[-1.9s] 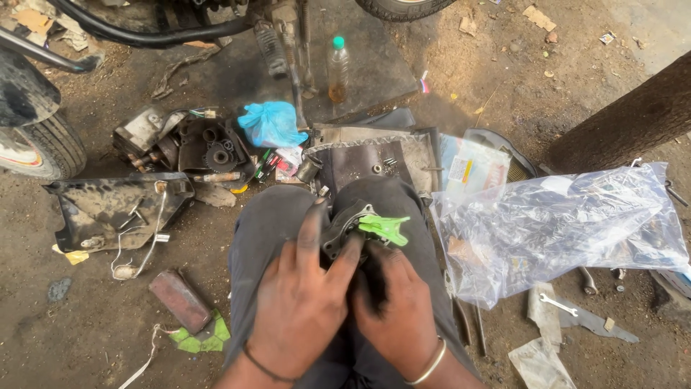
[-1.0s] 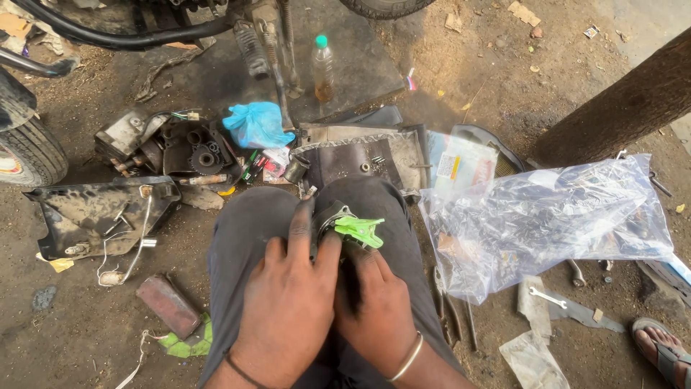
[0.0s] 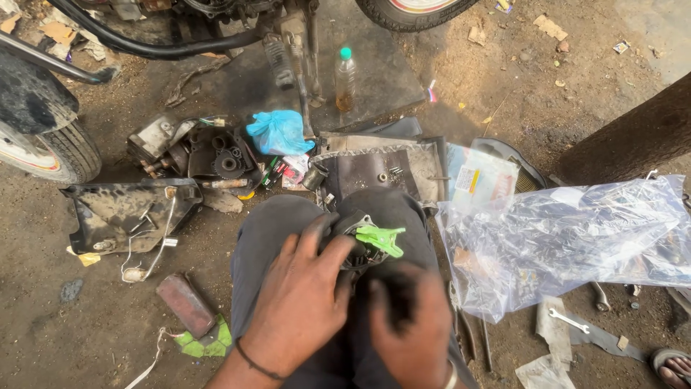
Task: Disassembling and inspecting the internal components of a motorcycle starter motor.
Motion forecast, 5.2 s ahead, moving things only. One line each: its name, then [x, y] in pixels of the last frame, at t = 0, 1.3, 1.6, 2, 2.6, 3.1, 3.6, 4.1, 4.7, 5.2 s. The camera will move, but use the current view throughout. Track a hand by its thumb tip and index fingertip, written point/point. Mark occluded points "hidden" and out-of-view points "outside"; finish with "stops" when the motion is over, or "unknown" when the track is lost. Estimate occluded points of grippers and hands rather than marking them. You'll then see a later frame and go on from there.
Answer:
starter motor end cap with brush holder: [361, 244] [355, 243] [355, 237] [353, 236] [353, 232] [355, 237] [369, 235] [362, 233] stops
green plastic clothespin: [380, 239] [388, 244] [386, 240] [383, 241] [381, 235] [382, 243] [398, 247] [393, 246] [386, 234] [382, 233]
left hand: [346, 280]/[349, 243] [350, 284]/[359, 258] [348, 279]/[357, 253] [349, 278]/[358, 256] [347, 279]/[358, 247] [348, 283]/[359, 253] [350, 278]/[361, 252] [345, 280]/[368, 247] [344, 273]/[367, 237] [345, 271]/[360, 239]
right hand: [377, 285]/[395, 267] [381, 266]/[387, 257] [377, 262]/[382, 253] [377, 265]/[376, 247] [375, 260]/[380, 254] [379, 267]/[387, 261] [379, 258]/[388, 253] [378, 263]/[382, 245] [375, 268]/[383, 252] [374, 261]/[377, 259]

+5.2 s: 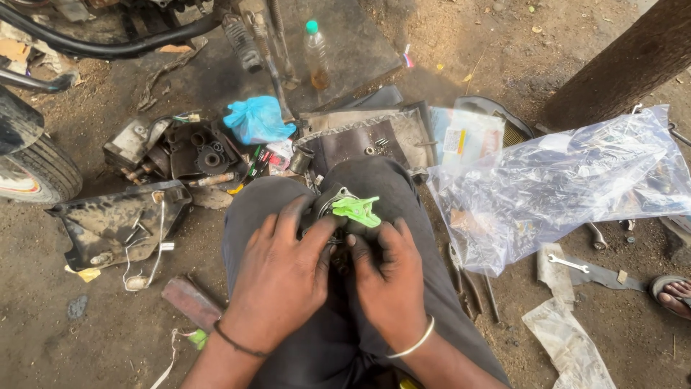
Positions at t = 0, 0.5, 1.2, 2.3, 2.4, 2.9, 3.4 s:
green plastic clothespin: [356, 210] [356, 211] [357, 202] [353, 185] [353, 184] [351, 183] [344, 183]
left hand: [324, 254]/[333, 219] [319, 258]/[333, 220] [314, 251]/[334, 219] [311, 240]/[333, 211] [307, 240]/[333, 209] [319, 239]/[329, 206] [338, 239]/[282, 189]
right hand: [352, 239]/[355, 237] [351, 241]/[354, 233] [354, 262]/[345, 237] [352, 249]/[351, 227] [366, 243]/[372, 215] [363, 246]/[341, 221] [354, 242]/[338, 218]

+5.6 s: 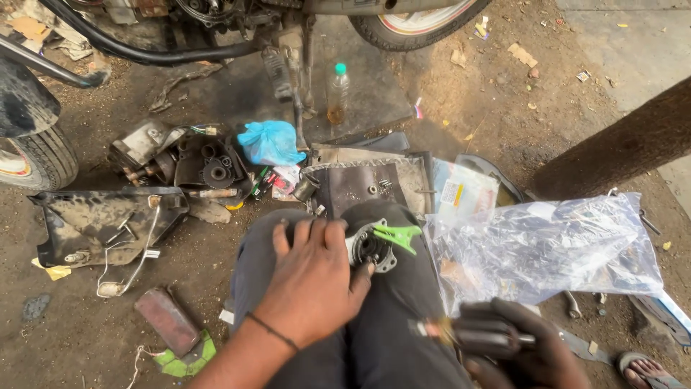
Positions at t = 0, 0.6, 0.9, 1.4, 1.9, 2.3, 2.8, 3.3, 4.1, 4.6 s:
green plastic clothespin: [397, 236] [398, 249] [398, 249] [402, 248] [405, 251] [404, 252] [404, 250] [413, 251] stops
starter motor armature: [479, 335] [415, 284] [407, 280] [405, 278] [404, 277] [404, 277] [404, 274] [407, 274] [405, 272] [400, 269]
right hand: [465, 349]/[486, 305] [421, 305]/[435, 280] [409, 298]/[423, 275] [403, 297]/[423, 277] [398, 295]/[420, 276] [398, 294]/[418, 270] [403, 296]/[435, 278] [398, 296]/[433, 289] [399, 291]/[437, 279] [396, 288]/[432, 272]

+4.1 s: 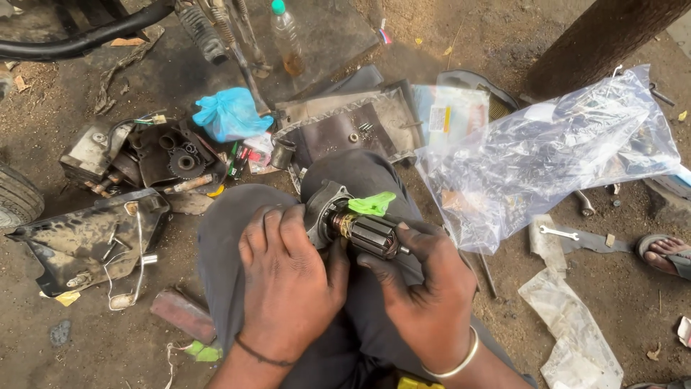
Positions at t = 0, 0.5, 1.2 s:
left hand: [342, 246]/[298, 205] [340, 245]/[295, 203] [393, 285]/[289, 198]
right hand: [366, 256]/[405, 233] [360, 255]/[393, 231] [376, 260]/[389, 226]

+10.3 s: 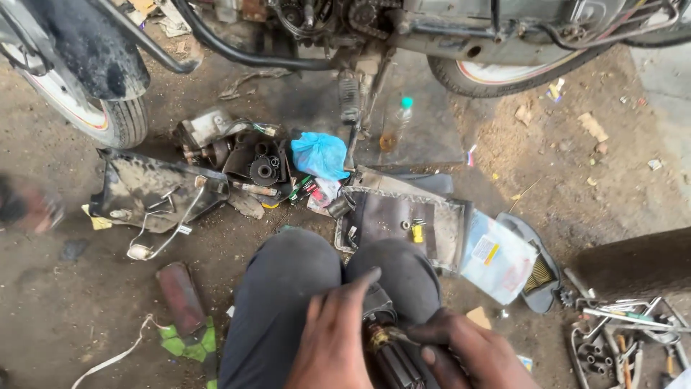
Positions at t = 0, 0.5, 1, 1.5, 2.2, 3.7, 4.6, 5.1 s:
starter motor end cap with brush holder: [376, 309] [374, 304] [376, 304] [376, 306] [372, 292] [347, 327] stops
thin metal pick tool: [402, 335] [393, 322] hidden hidden [436, 379] [421, 339] [424, 362] hidden
left hand: [388, 349]/[366, 269] [416, 381]/[359, 259] [415, 384]/[365, 269] [415, 384]/[365, 275] [409, 271]/[379, 241] [418, 307]/[376, 312] [420, 314]/[378, 313] [424, 310]/[380, 319]
right hand: [427, 350]/[421, 332] [417, 340]/[409, 319] [424, 347]/[407, 325] [429, 345]/[420, 329] outside/[441, 372] [423, 337]/[419, 330] [411, 340]/[414, 332] [438, 356]/[434, 341]

